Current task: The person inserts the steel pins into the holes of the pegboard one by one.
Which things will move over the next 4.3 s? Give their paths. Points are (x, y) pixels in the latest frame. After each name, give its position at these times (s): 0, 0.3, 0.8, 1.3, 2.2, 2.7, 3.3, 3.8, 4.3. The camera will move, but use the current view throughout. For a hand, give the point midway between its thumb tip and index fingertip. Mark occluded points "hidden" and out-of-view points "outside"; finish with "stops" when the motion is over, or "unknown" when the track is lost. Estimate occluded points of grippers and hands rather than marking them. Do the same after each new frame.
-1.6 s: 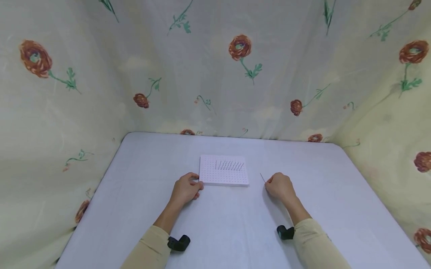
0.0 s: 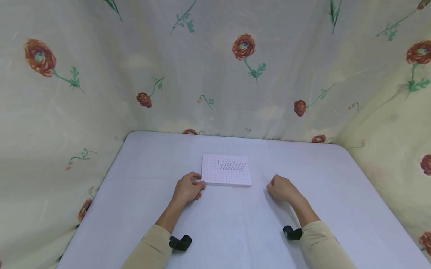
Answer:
steel pin: (265, 179) (266, 180) (267, 174) (268, 175) (259, 172) (252, 170) (248, 168) (246, 168) hidden
right hand: (272, 184) (272, 182) (274, 173) (273, 167) (263, 163) (258, 162) (254, 162) (252, 162) unknown

